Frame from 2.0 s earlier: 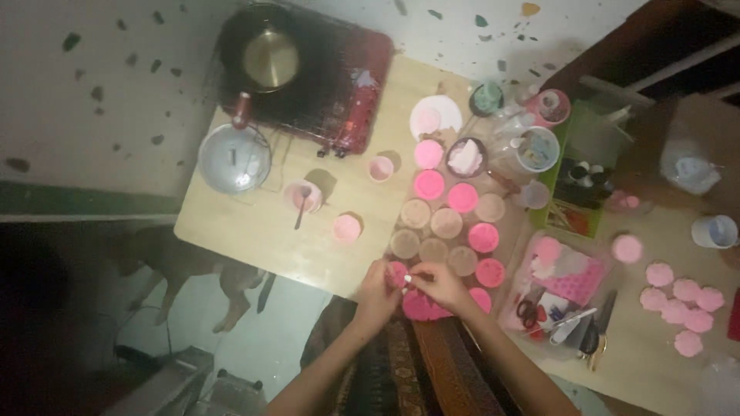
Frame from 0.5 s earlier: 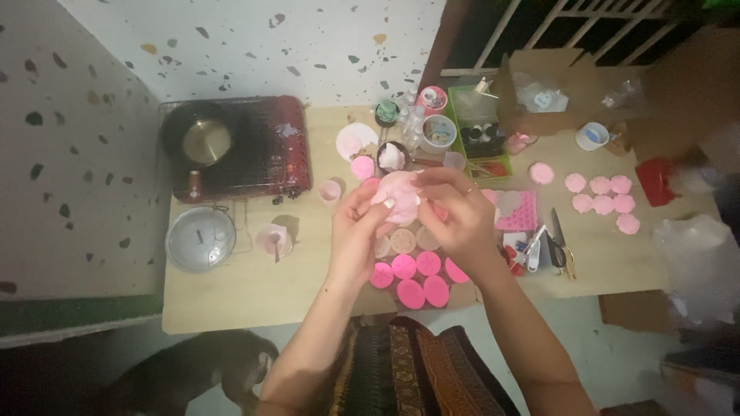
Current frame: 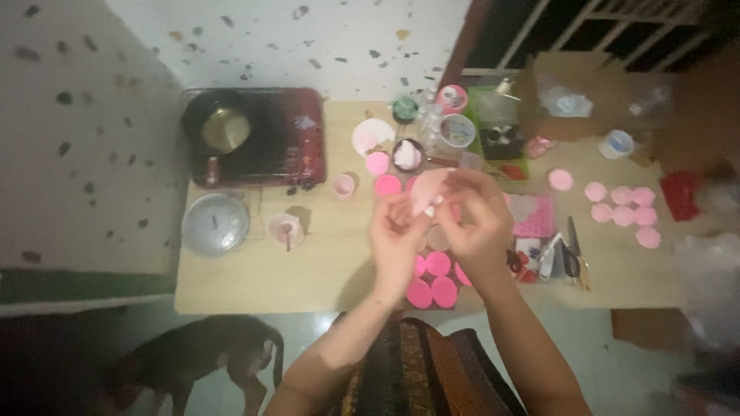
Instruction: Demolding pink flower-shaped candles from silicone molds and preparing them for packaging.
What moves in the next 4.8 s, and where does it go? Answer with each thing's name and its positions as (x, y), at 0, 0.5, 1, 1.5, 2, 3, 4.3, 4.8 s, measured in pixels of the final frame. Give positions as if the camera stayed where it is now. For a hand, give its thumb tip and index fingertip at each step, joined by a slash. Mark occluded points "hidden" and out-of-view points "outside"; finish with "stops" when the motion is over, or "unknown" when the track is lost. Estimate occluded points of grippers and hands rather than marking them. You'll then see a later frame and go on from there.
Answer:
pale peach-pink round silicone mold: (429, 192) (434, 192) (434, 195) (425, 200) (365, 202) (358, 202) (363, 199) (363, 199)
left hand: (427, 213)/(414, 197) (429, 217)/(420, 198) (424, 215)/(420, 202) (409, 213)/(409, 199) (353, 212)/(352, 206) (355, 202)/(349, 192) (375, 233)/(375, 227) (369, 249)/(362, 248)
right hand: (443, 203)/(447, 199) (443, 206)/(449, 203) (437, 208)/(443, 205) (433, 208)/(439, 204) (478, 215)/(480, 209) (492, 277)/(495, 272) (499, 284)/(504, 280) (546, 206)/(550, 198)

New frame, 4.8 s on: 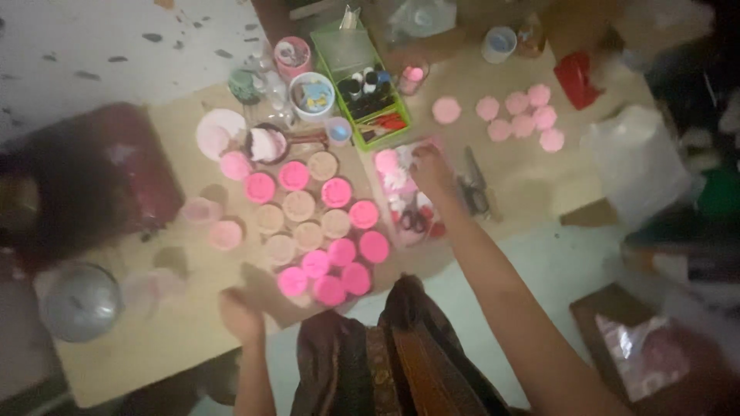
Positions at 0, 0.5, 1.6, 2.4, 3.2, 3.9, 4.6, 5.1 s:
light pink round silicone mold with candle: (446, 110) (446, 110) (420, 158) (427, 135) (427, 137) (423, 135) (436, 164) (427, 128)
left hand: (241, 293)/(235, 293) (294, 300)/(275, 301) (463, 156)/(450, 137) (488, 132)/(479, 119) (503, 132)/(491, 118) (489, 124)/(487, 116) (522, 180)/(524, 142) (522, 141)/(510, 106)
right hand: (416, 167)/(417, 156) (439, 102)/(442, 86) (496, 145)/(496, 152) (504, 134)/(510, 140) (530, 116)/(523, 134) (537, 150)/(548, 152) (557, 165)/(559, 181) (542, 138)/(532, 137)

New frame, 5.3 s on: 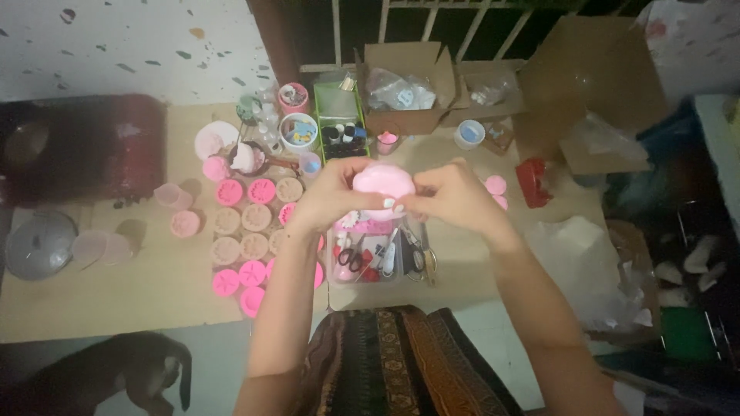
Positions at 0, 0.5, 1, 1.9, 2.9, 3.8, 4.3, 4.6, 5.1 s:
light pink round silicone mold with candle: (384, 191) (385, 198) (380, 179) (379, 202) (380, 217) (388, 203) (387, 220) (387, 220) (389, 210)
left hand: (387, 204)/(392, 174) (379, 204)/(399, 181) (385, 188)/(390, 157) (377, 211)/(399, 182) (378, 230)/(403, 200) (388, 215)/(400, 173) (379, 237)/(408, 209) (378, 235)/(406, 206) (385, 222)/(408, 196)
right hand: (404, 200)/(409, 202) (410, 211)/(413, 228) (401, 199)/(406, 191) (414, 208)/(419, 220) (412, 230)/(414, 237) (407, 211)/(425, 214) (415, 229)/(422, 239) (415, 225)/(427, 237) (411, 222)/(424, 232)

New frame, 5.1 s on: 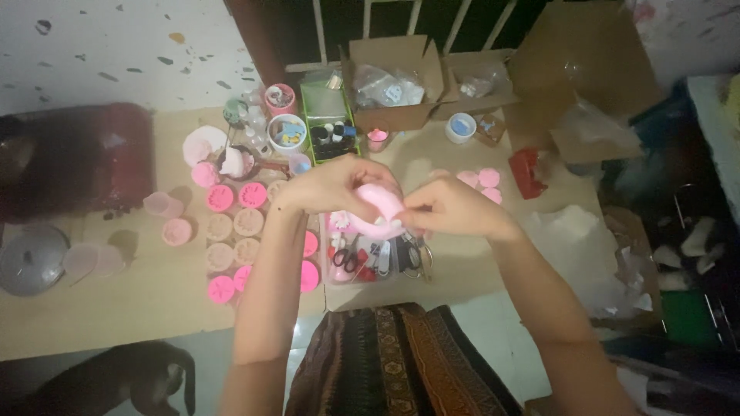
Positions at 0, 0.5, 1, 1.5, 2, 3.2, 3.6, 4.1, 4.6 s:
light pink round silicone mold with candle: (378, 210) (394, 222) (427, 212) (476, 266) (474, 226) (369, 213) (366, 234) (373, 187) (466, 227)
left hand: (375, 223)/(397, 195) (378, 237)/(411, 213) (426, 219)/(438, 204) (454, 269)/(485, 261) (471, 240)/(489, 217) (363, 231)/(383, 205) (350, 249)/(387, 224) (368, 207)/(388, 176) (455, 234)/(473, 222)
right hand: (401, 221)/(415, 230) (423, 235)/(423, 243) (433, 231)/(449, 235) (499, 303)/(494, 313) (491, 250)/(489, 254) (389, 217)/(399, 221) (397, 244)/(407, 254) (404, 201)/(406, 211) (480, 258)/(479, 273)

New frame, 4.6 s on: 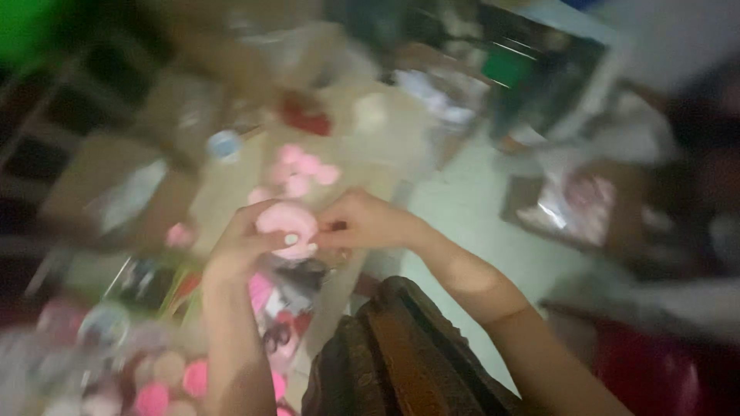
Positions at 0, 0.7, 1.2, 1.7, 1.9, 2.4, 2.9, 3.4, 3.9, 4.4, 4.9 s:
light pink round silicone mold with candle: (288, 230) (338, 234) (235, 266) (147, 332) (143, 360) (143, 349) (105, 317) (135, 329) (136, 335) (112, 312) (124, 334)
left hand: (292, 240)/(297, 210) (334, 243)/(346, 215) (226, 272)/(233, 233) (160, 350)/(143, 313) (156, 382)/(139, 323) (154, 375)/(142, 311) (124, 327)/(104, 287) (147, 341)/(134, 296) (135, 360)/(137, 301) (124, 328)/(102, 293) (120, 352)/(120, 295)
right hand: (316, 246)/(331, 251) (373, 249)/(376, 264) (263, 268)/(278, 273) (172, 313)/(196, 302) (171, 337)/(204, 328) (159, 324)/(202, 314) (137, 311)/(136, 296) (166, 311)/(191, 306) (166, 323)/(198, 307) (147, 299)/(159, 280) (153, 335)/(163, 327)

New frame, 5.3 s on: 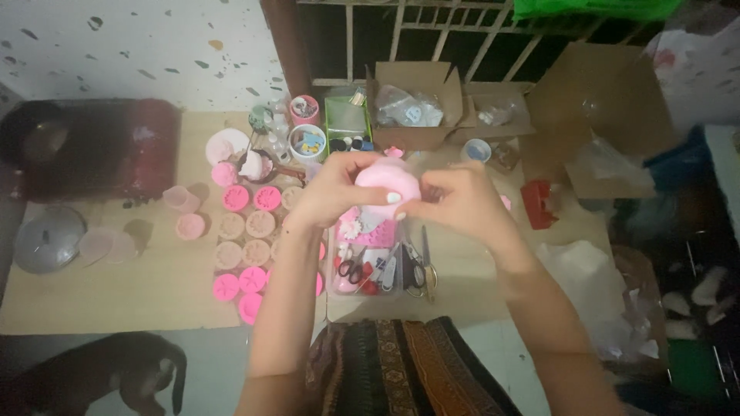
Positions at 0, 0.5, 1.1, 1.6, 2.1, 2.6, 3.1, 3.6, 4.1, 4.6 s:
light pink round silicone mold with candle: (387, 188) (385, 220) (386, 182) (391, 220) (393, 225) (384, 214) (393, 242) (386, 191) (389, 208) (390, 224)
left hand: (390, 194)/(399, 166) (373, 243)/(400, 211) (389, 191)/(401, 165) (382, 242)/(409, 206) (373, 242)/(403, 210) (382, 229)/(402, 199) (370, 258)/(401, 228) (388, 198)/(400, 170) (381, 228)/(406, 192) (367, 237)/(399, 209)
right hand: (404, 207)/(424, 190) (409, 232)/(426, 250) (407, 202)/(409, 191) (417, 240)/(416, 240) (426, 248)/(441, 253) (409, 231)/(414, 231) (417, 253)/(441, 263) (400, 215)/(416, 206) (411, 228)/(419, 224) (417, 234)/(428, 241)

